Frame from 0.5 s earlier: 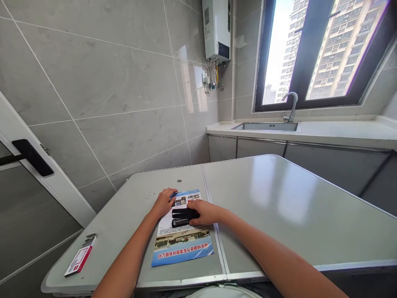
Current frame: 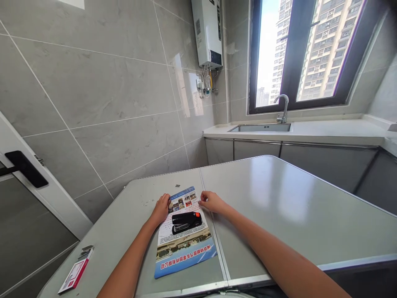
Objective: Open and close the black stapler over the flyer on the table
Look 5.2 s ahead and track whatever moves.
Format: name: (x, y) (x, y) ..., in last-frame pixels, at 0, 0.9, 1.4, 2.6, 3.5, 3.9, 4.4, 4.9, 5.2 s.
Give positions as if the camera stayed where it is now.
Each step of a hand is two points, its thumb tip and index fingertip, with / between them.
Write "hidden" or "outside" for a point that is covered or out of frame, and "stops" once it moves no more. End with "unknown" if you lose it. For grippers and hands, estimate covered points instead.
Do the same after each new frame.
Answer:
black stapler with orange button: (187, 222) (187, 222) (187, 222) (192, 222) (215, 221) (215, 221) (211, 213) (215, 208) (213, 208)
blue and white printed flyer: (184, 230) (184, 230) (189, 232) (192, 226) (213, 232) (210, 230) stops
left hand: (170, 200)/(171, 204) (170, 199)/(170, 202) (173, 200)/(174, 202) (177, 197)/(177, 201) (196, 200)/(200, 196) (196, 215)/(202, 212) (196, 213)/(203, 208) (199, 224)/(203, 211) (199, 224)/(203, 214)
right hand: (197, 204)/(199, 204) (201, 213)/(205, 217) (208, 222)/(209, 216) (213, 248)/(202, 246) (239, 253)/(238, 256) (224, 234)/(219, 220) (215, 220)/(208, 209) (221, 216)/(215, 204) (222, 212)/(216, 203)

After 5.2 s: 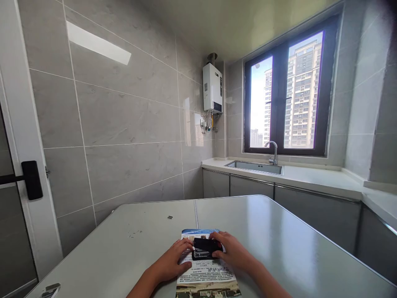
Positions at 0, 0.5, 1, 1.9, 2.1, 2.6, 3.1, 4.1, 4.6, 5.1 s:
black stapler with orange button: (207, 248) (209, 249) (208, 249) (202, 241) (201, 246) (207, 241) (206, 253) (203, 253) stops
left hand: (190, 268)/(195, 254) (193, 261)/(195, 252) (193, 261)/(196, 252) (190, 242)/(189, 232) (188, 241)/(190, 235) (184, 239)/(185, 233) (184, 235)/(185, 236) (196, 262)/(194, 257) (196, 265)/(195, 259) (193, 253)/(196, 250)
right hand: (216, 255)/(210, 243) (216, 238)/(221, 250) (218, 242)/(222, 251) (212, 244)/(205, 241) (211, 245)/(204, 247) (211, 244)/(208, 238) (210, 260)/(209, 248) (201, 270)/(198, 263) (205, 263)/(196, 259) (209, 254)/(201, 252)

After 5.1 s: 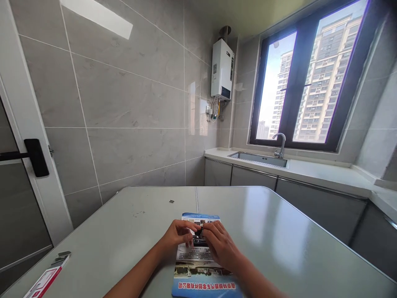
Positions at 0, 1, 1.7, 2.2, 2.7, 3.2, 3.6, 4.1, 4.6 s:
black stapler with orange button: (201, 234) (207, 236) (207, 236) (210, 236) (208, 236) (211, 243) (213, 262) (229, 219) (236, 228)
left hand: (193, 234)/(196, 232) (171, 209)/(173, 211) (190, 229)/(191, 228) (194, 236)/(196, 235) (195, 238)/(196, 236) (191, 239)/(192, 238) (203, 246)/(204, 245) (200, 247)/(203, 233) (198, 247)/(200, 237)
right hand: (208, 236)/(200, 234) (227, 203)/(228, 202) (215, 216)/(216, 219) (215, 221)/(216, 224) (209, 239)/(207, 230) (213, 241)/(209, 229) (220, 253)/(209, 233) (226, 217)/(223, 208) (234, 225)/(226, 216)

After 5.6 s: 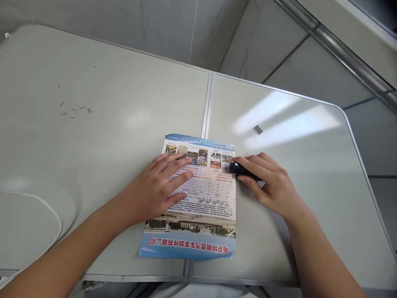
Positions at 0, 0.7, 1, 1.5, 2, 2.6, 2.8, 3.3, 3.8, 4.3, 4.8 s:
black stapler with orange button: (245, 171) (246, 172) (246, 169) (242, 168) (244, 169) (242, 167) (241, 168) (236, 164) (244, 166) (264, 145) (197, 192)
blue and white printed flyer: (195, 193) (195, 193) (195, 193) (195, 193) (195, 193) (195, 193) (195, 193) (195, 193) (195, 193) (195, 193) (194, 202)
left hand: (183, 191)/(193, 176) (185, 192)/(193, 176) (185, 191)/(193, 176) (206, 155)/(212, 155) (216, 177)/(224, 168) (215, 174)/(224, 165) (216, 174)/(223, 165) (216, 175)/(223, 166) (216, 173)/(221, 165) (220, 164)/(217, 161) (143, 94)/(154, 135)
right hand: (241, 176)/(231, 160) (244, 175)/(232, 161) (245, 175)/(232, 160) (244, 175)/(232, 159) (244, 176)/(232, 159) (242, 173)/(231, 159) (241, 174)/(230, 160) (241, 172)/(229, 164) (252, 178)/(244, 163) (269, 160)/(270, 154) (209, 211)/(208, 204)

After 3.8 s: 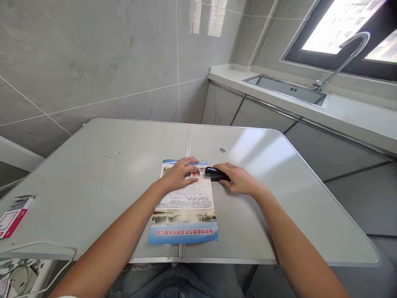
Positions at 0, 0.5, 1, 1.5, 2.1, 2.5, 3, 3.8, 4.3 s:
black stapler with orange button: (217, 174) (224, 158) (187, 194) (225, 195) (229, 196) stops
blue and white printed flyer: (184, 199) (184, 199) (186, 203) (226, 204) stops
left hand: (197, 179)/(200, 174) (196, 170)/(196, 170) (155, 140)/(158, 158) (156, 141)/(156, 160) (164, 146)/(157, 160) (167, 148)/(158, 160) (172, 150)/(162, 160) (216, 152)/(213, 151) (220, 149)/(222, 150)
right hand: (222, 179)/(214, 171) (227, 165)/(227, 162) (194, 203)/(193, 198) (233, 214)/(229, 198) (244, 158)/(250, 166) (241, 158)/(249, 166) (240, 160)/(254, 165) (239, 165)/(253, 168) (239, 165)/(253, 168)

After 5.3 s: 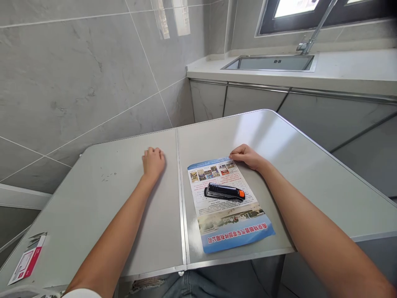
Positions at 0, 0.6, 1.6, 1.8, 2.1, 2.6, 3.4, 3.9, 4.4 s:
black stapler with orange button: (225, 192) (225, 192) (190, 210) (175, 218) (156, 218) (146, 209) (147, 208) (150, 208) (150, 206)
blue and white printed flyer: (225, 201) (224, 200) (181, 216) (167, 224) (149, 225) (136, 220) (132, 213) stops
left hand: (163, 153)/(162, 154) (188, 169)/(190, 171) (154, 179)/(156, 184) (145, 181)/(147, 185) (131, 184)/(132, 187) (126, 169)/(123, 168) (147, 166)/(145, 173) (150, 172)/(154, 174) (148, 171)/(152, 173)
right hand: (228, 157)/(244, 157) (237, 154)/(257, 166) (199, 216)/(200, 211) (184, 225)/(185, 221) (165, 226)/(167, 219) (153, 215)/(156, 210) (155, 216)/(152, 208) (158, 216)/(155, 205) (157, 216)/(156, 200)

